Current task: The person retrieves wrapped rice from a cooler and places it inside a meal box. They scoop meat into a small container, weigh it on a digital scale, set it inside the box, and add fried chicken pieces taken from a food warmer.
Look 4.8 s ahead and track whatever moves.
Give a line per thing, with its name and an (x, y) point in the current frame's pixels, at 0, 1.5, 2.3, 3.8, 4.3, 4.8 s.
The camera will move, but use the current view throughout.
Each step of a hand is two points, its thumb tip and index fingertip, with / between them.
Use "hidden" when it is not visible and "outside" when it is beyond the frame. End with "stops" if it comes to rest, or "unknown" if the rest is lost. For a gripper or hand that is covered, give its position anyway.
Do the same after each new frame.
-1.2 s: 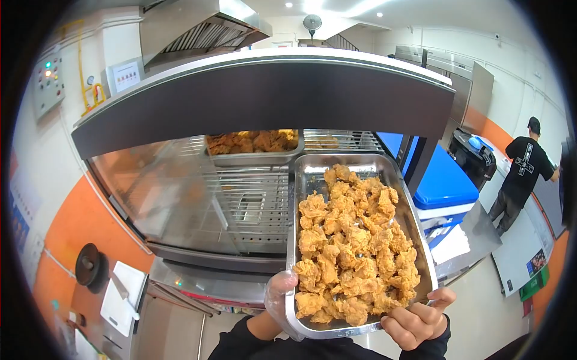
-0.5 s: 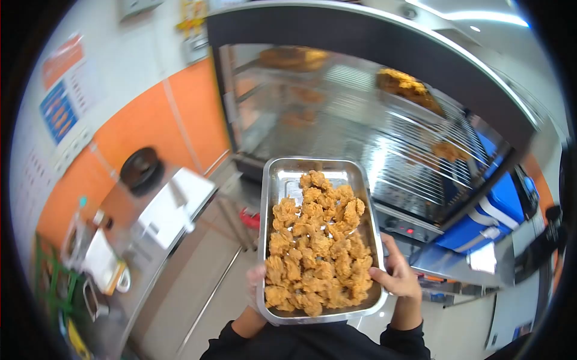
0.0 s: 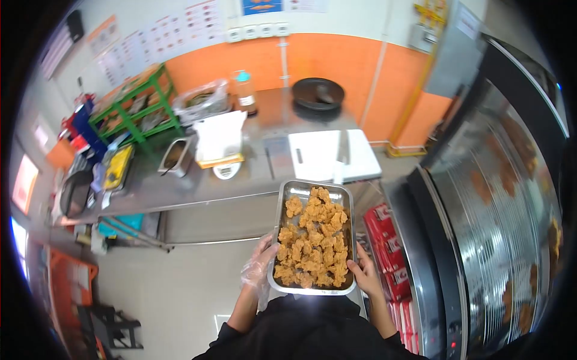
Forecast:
metal tray of fried chicken: (314, 238) (277, 151) (270, 142) stops
left hand: (274, 244)/(273, 232) (249, 145)/(250, 142) (266, 158)/(265, 153) (210, 182)/(209, 185) (214, 180)/(213, 174) (214, 181)/(213, 176)
right hand: (346, 260)/(352, 239) (296, 159)/(299, 150) (304, 157)/(303, 151) (245, 179)/(247, 169) (232, 177)/(243, 167) (227, 175)/(239, 164)

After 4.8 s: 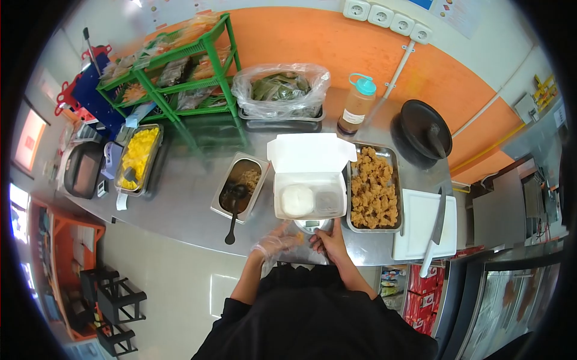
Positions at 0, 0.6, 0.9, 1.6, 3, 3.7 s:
small fried chicken piece: (299, 238) (295, 239) (291, 242) (356, 180) stops
fried chicken piece: hidden hidden hidden hidden (373, 179) (337, 179)
left hand: (297, 241)/(289, 219) (294, 243)/(288, 225) (289, 246)/(286, 239) (376, 201)/(374, 191) (381, 178)/(378, 173) (387, 202)/(390, 194)
right hand: (315, 230)/(330, 212) (317, 230)/(328, 215) (318, 233)/(329, 217) (382, 248)/(380, 236) (403, 236)/(402, 225) (403, 231)/(403, 222)

